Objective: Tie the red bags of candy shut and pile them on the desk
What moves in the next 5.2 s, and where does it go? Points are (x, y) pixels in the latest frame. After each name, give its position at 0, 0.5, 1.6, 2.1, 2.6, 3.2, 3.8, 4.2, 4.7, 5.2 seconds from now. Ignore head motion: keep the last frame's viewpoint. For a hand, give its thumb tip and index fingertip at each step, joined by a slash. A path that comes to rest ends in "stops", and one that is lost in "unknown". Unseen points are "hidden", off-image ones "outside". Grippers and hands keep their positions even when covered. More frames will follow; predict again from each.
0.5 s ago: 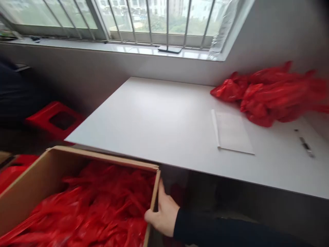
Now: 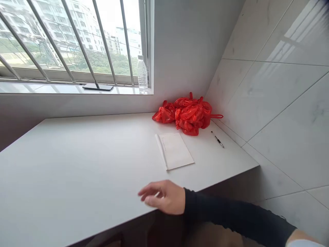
red plastic bag of candy: hidden hidden (159, 148) (178, 164) (187, 166) (189, 158) (183, 162) (180, 169) (178, 170) (180, 175)
right hand: (147, 202)/(141, 196) (183, 143)/(181, 142) (180, 148)/(175, 145) (187, 157)/(185, 158) (192, 157)/(190, 157) (212, 141)/(212, 140) (193, 167)/(191, 171) (185, 170)/(178, 162) (188, 168)/(176, 164) (197, 185)/(187, 189)

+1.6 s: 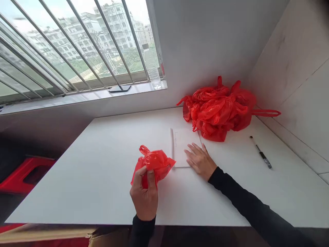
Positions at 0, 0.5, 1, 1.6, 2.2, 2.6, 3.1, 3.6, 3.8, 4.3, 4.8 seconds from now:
red plastic bag of candy: (153, 167) (176, 188) (185, 197) (186, 191) (176, 194) (176, 195) (173, 199) (173, 206) (176, 206) (182, 205) (183, 203)
left hand: (153, 172)/(154, 169) (170, 185)/(171, 181) (173, 190)/(177, 186) (157, 182)/(160, 177) (153, 194)/(155, 185) (158, 194)/(153, 181) (152, 191)/(147, 175) (150, 200)/(145, 181) (152, 202)/(148, 183) (161, 198)/(162, 184) (154, 185)/(162, 190)
right hand: (188, 162)/(183, 155) (188, 182)/(187, 182) (194, 187)/(192, 184) (229, 175)/(230, 172) (189, 206)/(187, 209) (187, 194)/(182, 179) (191, 191)/(180, 180) (197, 221)/(185, 219) (208, 218)/(197, 215) (212, 208)/(201, 202) (207, 178)/(206, 164)

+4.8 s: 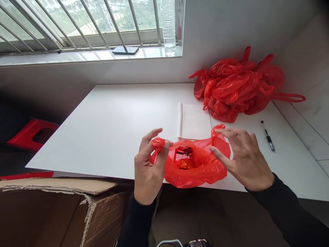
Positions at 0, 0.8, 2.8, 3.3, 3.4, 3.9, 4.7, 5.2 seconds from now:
red plastic bag of candy: (191, 163) (202, 164) hidden hidden hidden (176, 166) (191, 161) (191, 160)
empty torn cardboard box: (64, 214) (64, 214) outside outside outside (57, 218) stops
left hand: (167, 143)/(173, 149) (206, 138)/(198, 159) outside outside unknown
right hand: (213, 146)/(215, 134) (200, 132)/(189, 122) unknown

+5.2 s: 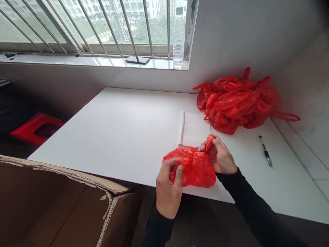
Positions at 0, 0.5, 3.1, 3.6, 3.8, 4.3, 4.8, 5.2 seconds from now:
red plastic bag of candy: hidden hidden hidden hidden hidden (241, 88) (239, 68) (217, 117)
left hand: (181, 166)/(180, 161) (164, 172)/(165, 183) unknown

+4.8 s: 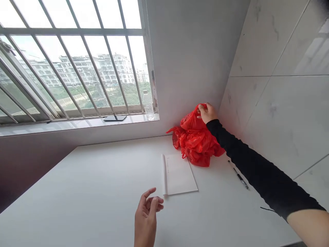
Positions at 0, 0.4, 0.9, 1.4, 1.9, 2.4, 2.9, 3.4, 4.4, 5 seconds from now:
red plastic bag of candy: (194, 121) (188, 166) (188, 224) (185, 222) (185, 220) (189, 217) (179, 227) (189, 219) (186, 231) (186, 222)
left hand: (158, 194)/(157, 190) (172, 201)/(161, 186) (177, 229)/(173, 214) (168, 226)/(169, 221) (161, 231)/(152, 214) (155, 228)/(155, 222) (158, 236)/(152, 225) (190, 230)/(171, 204) outside/(162, 235) (164, 245)/(167, 230)
right hand: (198, 105)/(198, 106) (203, 138)/(200, 139) (200, 221)/(193, 211) (202, 211)/(196, 205) (210, 203)/(204, 194) (222, 200)/(224, 186) (195, 235)/(192, 237) outside/(187, 239) (206, 236)/(192, 231) (212, 194)/(212, 169)

